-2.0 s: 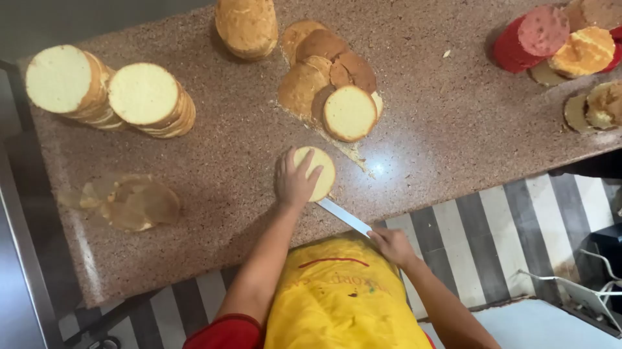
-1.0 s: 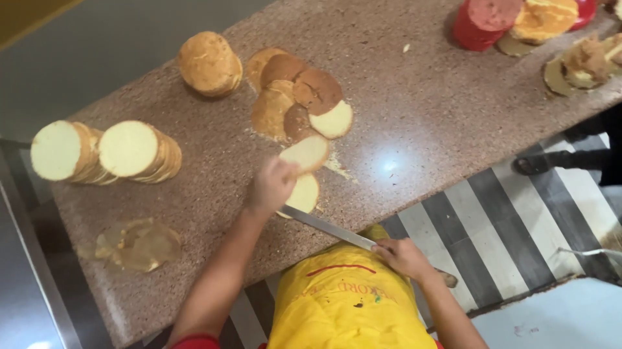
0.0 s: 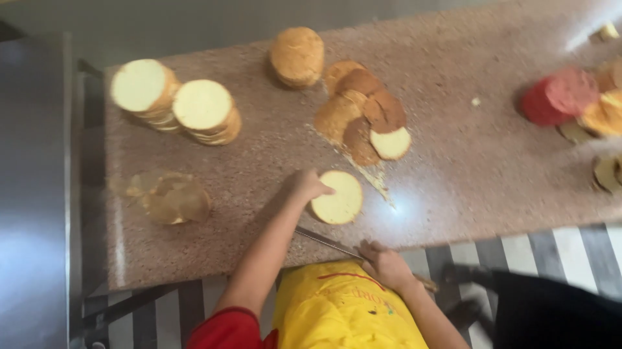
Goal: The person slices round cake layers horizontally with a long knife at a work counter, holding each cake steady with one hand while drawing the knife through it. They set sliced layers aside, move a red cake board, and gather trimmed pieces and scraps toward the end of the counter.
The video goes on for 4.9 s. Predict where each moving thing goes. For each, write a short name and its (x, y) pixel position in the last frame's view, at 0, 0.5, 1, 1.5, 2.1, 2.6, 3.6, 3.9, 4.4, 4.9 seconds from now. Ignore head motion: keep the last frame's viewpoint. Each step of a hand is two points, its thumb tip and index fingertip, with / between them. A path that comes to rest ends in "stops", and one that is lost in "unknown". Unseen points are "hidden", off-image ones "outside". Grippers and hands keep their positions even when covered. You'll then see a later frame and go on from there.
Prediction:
long knife: (340, 248) (336, 199) (360, 196) (367, 206) (377, 211) (372, 227) (363, 219) (360, 230) (349, 228) (324, 234)
round vanilla sponge cake: (336, 198) (256, 128) (196, 94) (182, 103) stops
thin vanilla cake layer: (336, 196) (256, 126) (195, 90) (181, 100) stops
round vanilla sponge cake: (296, 53) (296, 53) (296, 53) (311, 44) (322, 178) (316, 200) (315, 194) (315, 199) (312, 189) (315, 194)
left hand: (330, 191)/(315, 176) (243, 127)/(231, 114) (181, 89)/(172, 87) (306, 46)/(284, 54) (301, 175)/(295, 168) (339, 205)/(327, 174) (341, 200)/(332, 173) (340, 198)/(326, 172) (340, 192)/(324, 165) (344, 194)/(327, 168)
right hand: (365, 264)/(361, 248) (367, 229)/(363, 215) (380, 227)/(380, 219) (386, 240)/(391, 230) (393, 238)/(396, 227) (395, 259)/(393, 253) (382, 250)/(382, 245) (378, 255)/(377, 254) (369, 250)/(369, 244) (341, 246)/(339, 244)

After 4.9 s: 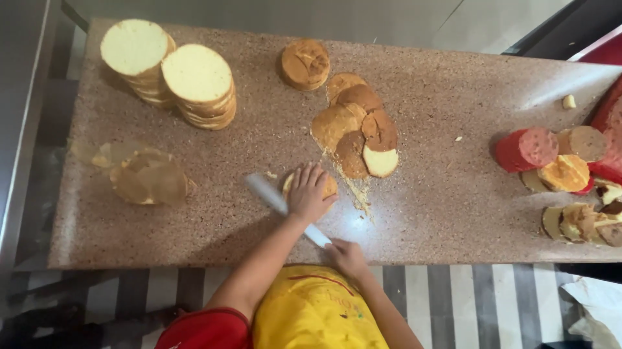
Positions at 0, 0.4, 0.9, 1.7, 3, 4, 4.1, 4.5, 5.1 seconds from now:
long knife: (311, 231) (308, 250) (348, 213) (331, 208) (354, 207) (343, 217) (349, 227) (342, 244) (347, 251)
round vanilla sponge cake: (310, 190) (308, 184) (305, 186) (316, 189) (315, 190) (323, 193) (321, 192) (324, 195) (332, 193)
golden cake crust slice: hidden (291, 201) (399, 136) stops
thin vanilla cake layer: hidden hidden hidden hidden (357, 132) (357, 132) (357, 132) (357, 132) (372, 133)
left hand: (339, 195)/(325, 167) (303, 202)/(295, 192) (327, 187)/(327, 167) (320, 184)/(308, 159) (340, 160)/(332, 134) (323, 192)/(318, 170) (324, 190)/(319, 169) (329, 192)/(322, 174) (368, 133)/(347, 106)
right hand: (326, 244)/(323, 242) (322, 255)/(321, 249) (364, 239)/(363, 240) (342, 220)/(341, 222) (368, 237)/(369, 234) (357, 231)/(354, 234) (368, 247)/(368, 244) (366, 268)/(366, 265) (359, 266)/(359, 263)

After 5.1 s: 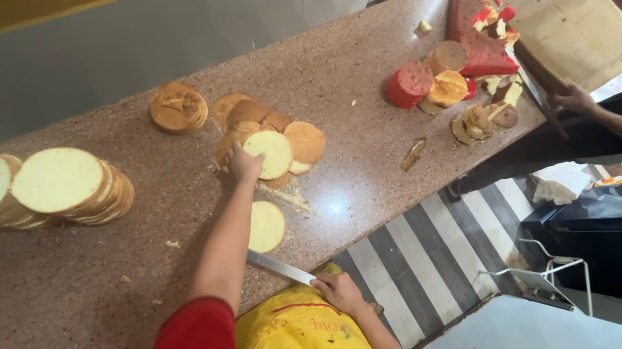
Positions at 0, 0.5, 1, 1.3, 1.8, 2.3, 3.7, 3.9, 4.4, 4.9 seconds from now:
long knife: (296, 274) (310, 274) (298, 278) (289, 281) (233, 297) (233, 225) (296, 227) (289, 223) (278, 222) (281, 242)
round vanilla sponge cake: (260, 227) (260, 227) (242, 233) (255, 226) (207, 251) (58, 295) (20, 282) stops
thin vanilla cake layer: (267, 155) (245, 203) (238, 231) (250, 226) (200, 258) (50, 296) (17, 281) stops
round vanilla sponge cake: (179, 108) (179, 108) (179, 108) (179, 108) (179, 108) (179, 108) (178, 206) (167, 210) (223, 225) (220, 230)
left hand: (265, 155)/(234, 140) (247, 223)/(249, 221) (240, 256)/(248, 248) (248, 215)/(239, 214) (214, 241)/(205, 226) (51, 298)/(60, 287) (171, 231)/(168, 229) (169, 223)/(163, 226) (247, 227)/(230, 197) (243, 220)/(222, 199)
right hand: (313, 283)/(314, 279) (339, 286)/(341, 280) (315, 291)/(315, 274) (320, 291)/(315, 274) (272, 293)/(252, 287) (257, 249)/(262, 245) (316, 254)/(322, 240) (317, 247)/(318, 237) (306, 239)/(304, 234) (310, 261)/(308, 255)

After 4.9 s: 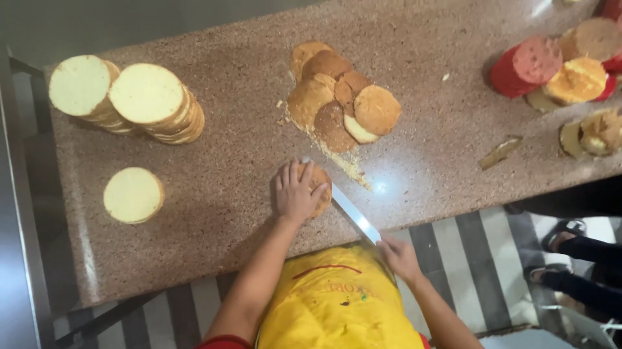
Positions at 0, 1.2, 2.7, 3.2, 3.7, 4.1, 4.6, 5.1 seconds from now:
long knife: (354, 213) (337, 225) (334, 196) (329, 201) (317, 217) (372, 202) (366, 221) (371, 215)
round vanilla sponge cake: (305, 189) (305, 189) (317, 180) (317, 177) (321, 187) (323, 190) (322, 190) (328, 180)
thin vanilla cake layer: hidden hidden hidden hidden (320, 184) (274, 143) stops
left hand: (325, 183)/(309, 157) (316, 180)/(305, 159) (314, 159)/(295, 157) (318, 173)/(310, 156) (317, 176)/(306, 157) (341, 186)/(335, 164) (334, 171)/(320, 160) (340, 181)/(331, 161)
right hand: (379, 241)/(377, 234) (361, 242)/(358, 235) (349, 208)/(346, 209) (345, 213)/(346, 219) (338, 226)/(339, 230) (398, 225)/(399, 221) (391, 241)/(389, 234) (394, 233)/(394, 228)

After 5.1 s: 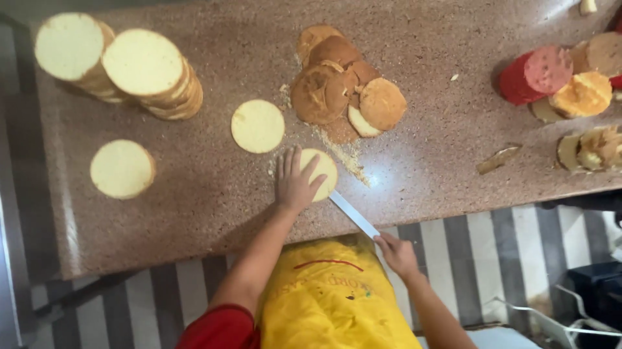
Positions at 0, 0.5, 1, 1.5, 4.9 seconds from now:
long knife: (352, 212) (329, 214) (357, 223) (364, 218) (413, 183)
round vanilla sponge cake: (311, 174) (314, 178) (316, 175) (298, 180) (166, 149)
thin vanilla cake layer: (258, 126) (258, 126) (267, 128) (295, 177) (163, 148)
small red velvet cake: (545, 71) (545, 71) (545, 71) (545, 71) (363, 181)
left hand: (323, 176)/(316, 154) (330, 174)/(322, 157) (259, 129)/(255, 113) (316, 196)/(320, 182) (335, 173)/(320, 167)
right hand: (373, 232)/(373, 227) (350, 235)/(351, 232) (379, 257)/(378, 256) (378, 260)/(380, 256) (435, 222)/(435, 210)

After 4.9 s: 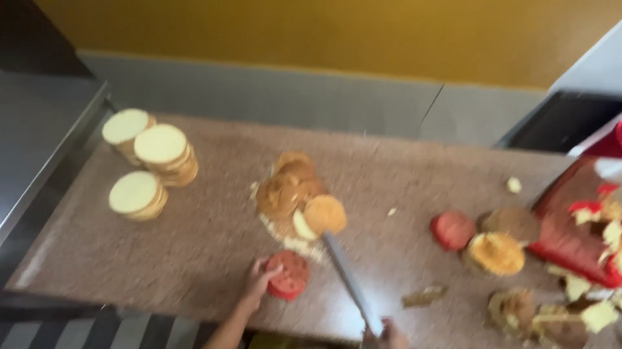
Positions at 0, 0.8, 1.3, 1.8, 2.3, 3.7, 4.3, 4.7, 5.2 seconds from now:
long knife: (358, 296) (335, 322) (313, 298) (297, 298) (274, 309) (303, 306) (292, 322) (327, 303) (316, 312)
small red velvet cake: (287, 273) (278, 274) (273, 273) (274, 273) (274, 274) (280, 271) stops
thin red cake layer: hidden hidden hidden hidden hidden hidden (278, 269) (236, 244) (236, 244)
left hand: (280, 267)/(272, 261) (300, 280)/(303, 254) (297, 277)/(297, 254) (299, 278)/(293, 252) (297, 274)/(297, 257) (296, 267)/(295, 251) (269, 268)/(265, 263) (295, 276)/(294, 252) (297, 270)/(292, 251)
right hand: (374, 343)/(376, 330) outside (327, 327)/(324, 333) (309, 321)/(313, 320) (287, 320)/(288, 315) (320, 330)/(318, 331) (304, 333)/(304, 325) (344, 333)/(345, 332) (333, 338)/(333, 334)

